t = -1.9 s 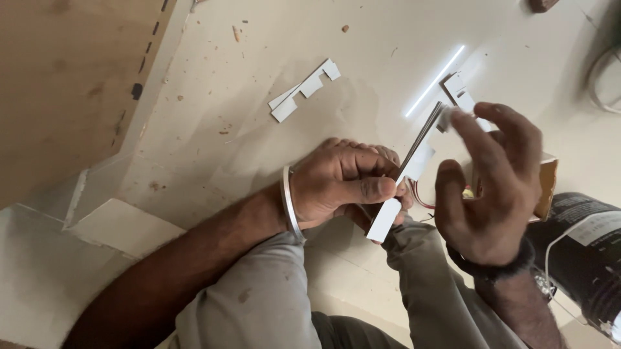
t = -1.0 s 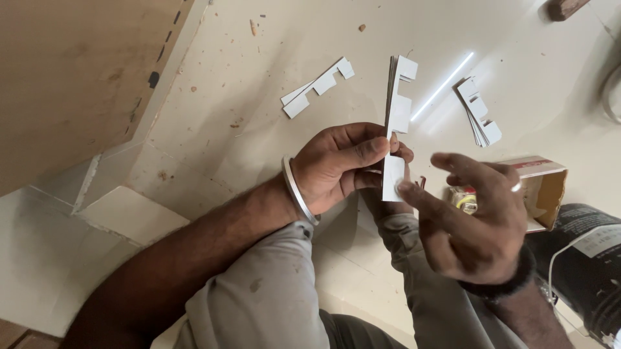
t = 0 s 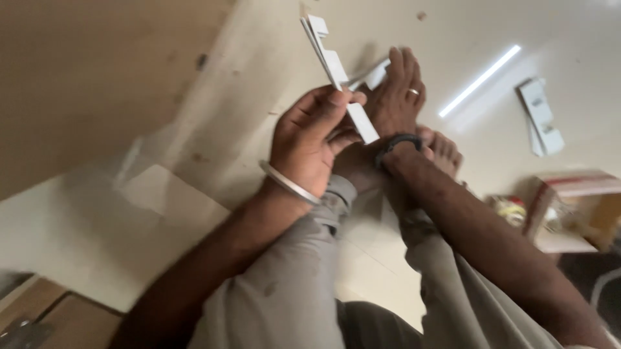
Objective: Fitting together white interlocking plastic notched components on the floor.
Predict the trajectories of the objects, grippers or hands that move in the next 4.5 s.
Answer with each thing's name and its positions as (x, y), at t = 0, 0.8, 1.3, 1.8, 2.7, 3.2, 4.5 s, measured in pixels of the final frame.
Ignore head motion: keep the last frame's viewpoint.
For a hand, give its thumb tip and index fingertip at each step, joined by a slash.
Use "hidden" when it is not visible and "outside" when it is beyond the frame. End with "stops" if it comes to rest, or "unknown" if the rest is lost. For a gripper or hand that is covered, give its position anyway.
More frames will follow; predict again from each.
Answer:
stack of white notched strips: (340, 80) (440, 161) (445, 164) (453, 175) (443, 184) (439, 180) (436, 179)
white notched strip: (372, 76) (598, 194) (590, 187) (551, 189) hidden hidden hidden
left hand: (334, 97)/(346, 92) (430, 163)/(433, 170) (437, 166)/(440, 172) (438, 180)/(438, 186) (438, 201)/(428, 203) (434, 199)/(421, 206) (427, 201)/(410, 206)
right hand: (358, 91)/(399, 53) (425, 234)/(545, 149) (420, 233)/(531, 144) (417, 235)/(524, 151) (407, 230)/(498, 151) (412, 245)/(528, 154) (493, 187)/(563, 153)

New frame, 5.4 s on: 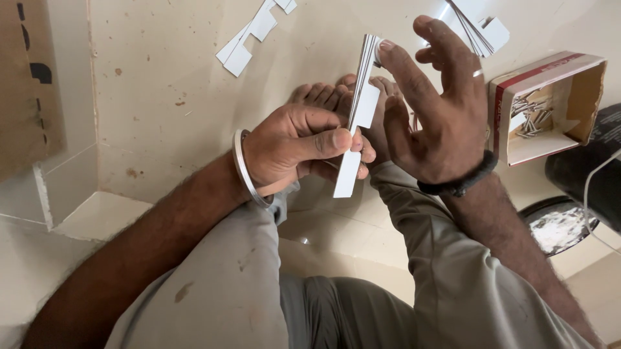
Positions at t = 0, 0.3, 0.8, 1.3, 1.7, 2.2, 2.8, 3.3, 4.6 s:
stack of white notched strips: (358, 116) (360, 125) (345, 128) (359, 125) (353, 120) (355, 122) (367, 125) (368, 128) (359, 115)
left hand: (345, 136)/(363, 150) (347, 142)/(362, 157) (333, 149)/(345, 162) (345, 140)/(356, 154) (341, 137)/(355, 150) (340, 136)/(354, 145) (347, 143)/(363, 160) (348, 146)/(364, 165) (343, 128)/(358, 143)
right hand: (401, 97)/(387, 48) (397, 99)/(387, 53) (400, 84)/(409, 53) (358, 105)/(353, 86) (357, 101)/(350, 83) (355, 104)/(357, 83) (429, 125)/(425, 65) (419, 132)/(413, 79) (403, 185)/(364, 161)

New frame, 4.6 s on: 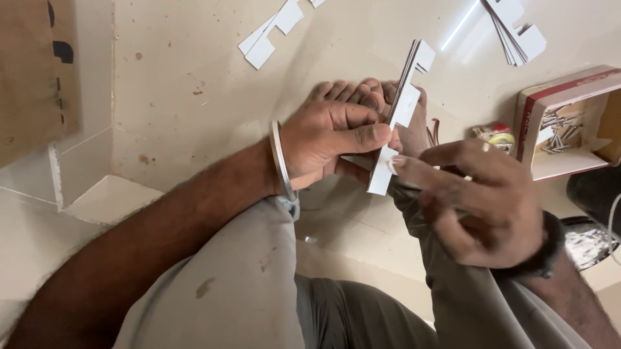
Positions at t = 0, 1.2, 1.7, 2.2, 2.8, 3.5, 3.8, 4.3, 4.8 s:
stack of white notched strips: (400, 116) (166, 13) (247, 35) (346, 79) (368, 92) (367, 101) (364, 106) (354, 115) (342, 120)
white notched strip: (283, 21) outside (342, 31) (363, 96) (375, 95) hidden hidden hidden hidden
left hand: (382, 128)/(395, 145) (175, 35)/(208, 34) (236, 53)/(263, 59) (330, 80)/(347, 92) (356, 100)/(369, 115) (356, 117)/(366, 129) (355, 121)/(366, 134) (343, 76)/(360, 106) (343, 82)/(365, 104)
right hand: (442, 192)/(404, 164) (275, 43)/outside (309, 89)/outside (346, 170)/(414, 30) (358, 167)/(389, 46) (346, 176)/(406, 40) (350, 172)/(363, 64) (338, 185)/(364, 70) (328, 188)/(360, 80)

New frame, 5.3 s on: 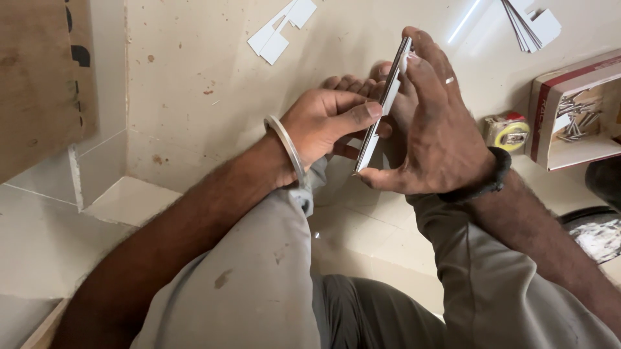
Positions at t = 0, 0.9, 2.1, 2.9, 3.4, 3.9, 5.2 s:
stack of white notched strips: (383, 105) (376, 85) (377, 90) (376, 92) (380, 100) (366, 85) (371, 79)
left hand: (376, 106)/(387, 114) (359, 97)/(378, 62) (357, 97)/(374, 63) (356, 95)/(372, 63) (364, 105)/(382, 72) (350, 88)/(367, 57) (353, 91)/(366, 52)
right hand: (360, 172)/(410, 61) (396, 151)/(487, 38) (406, 91)/(430, 29) (428, 84)/(433, 58) (408, 91)/(416, 41) (388, 176)/(378, 132) (367, 164)/(415, 77)

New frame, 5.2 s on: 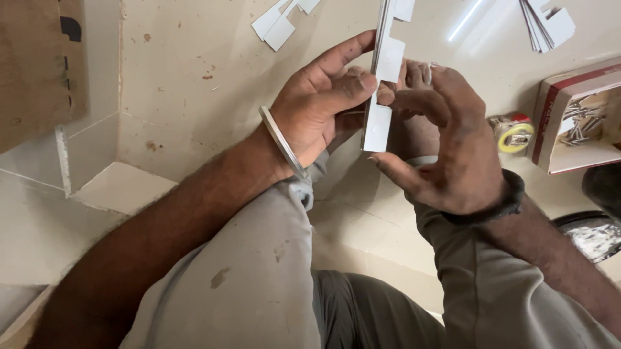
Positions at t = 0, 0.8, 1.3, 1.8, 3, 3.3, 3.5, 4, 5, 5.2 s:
stack of white notched strips: (384, 70) (357, 68) (382, 93) (375, 87) (262, 34) (293, 49) (351, 83) (386, 104) (394, 107) (394, 109)
white notched strip: (295, 11) (295, 11) (295, 11) (295, 11) outside (359, 18) (391, 103) (400, 103) (400, 109) hidden
left hand: (366, 81)/(379, 41) (340, 81)/(364, 92) (373, 116)/(364, 108) (363, 110)/(356, 105) (260, 43)/(282, 51) (274, 60)/(299, 72) (331, 87)/(352, 102) (378, 107)/(389, 122) (389, 112)/(391, 128) (389, 116)/(391, 131)
right hand: (374, 159)/(438, 67) (375, 154)/(419, 63) (410, 74)/(484, 7) (412, 67)/outside (286, 49)/outside (340, 90)/outside (377, 180)/(459, 35) (373, 181)/(466, 43) (378, 175)/(445, 48) (378, 174)/(421, 59)

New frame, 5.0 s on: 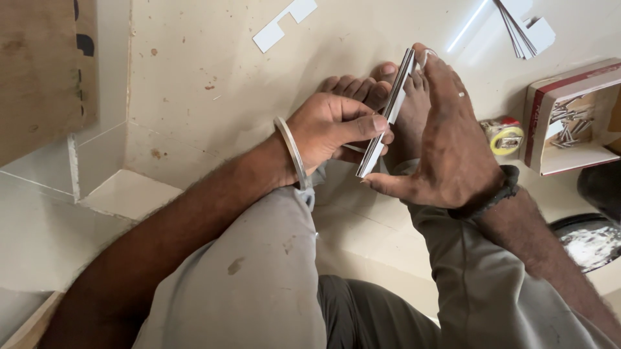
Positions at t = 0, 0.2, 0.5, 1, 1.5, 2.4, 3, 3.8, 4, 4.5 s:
stack of white notched strips: (387, 113) (387, 115) (386, 118) (385, 116) (399, 119) (389, 112) (386, 109) (380, 108) (395, 113) (396, 119)
left hand: (382, 117)/(385, 133) (382, 121)/(385, 136) (383, 127)/(385, 136) (385, 129)/(386, 139) (383, 144)/(374, 141) (382, 130)/(371, 141) (382, 122)/(376, 136) (377, 121)/(372, 132) (382, 120)/(386, 134) (383, 123)/(387, 145)
right hand: (375, 177)/(431, 58) (375, 177)/(410, 68) (372, 177)/(415, 69) (372, 178)/(420, 68) (422, 99)/(467, 44) (394, 90)/(397, 78) (388, 96)/(393, 70) (385, 94)/(391, 69) (386, 92)/(387, 75) (443, 133)/(453, 64)

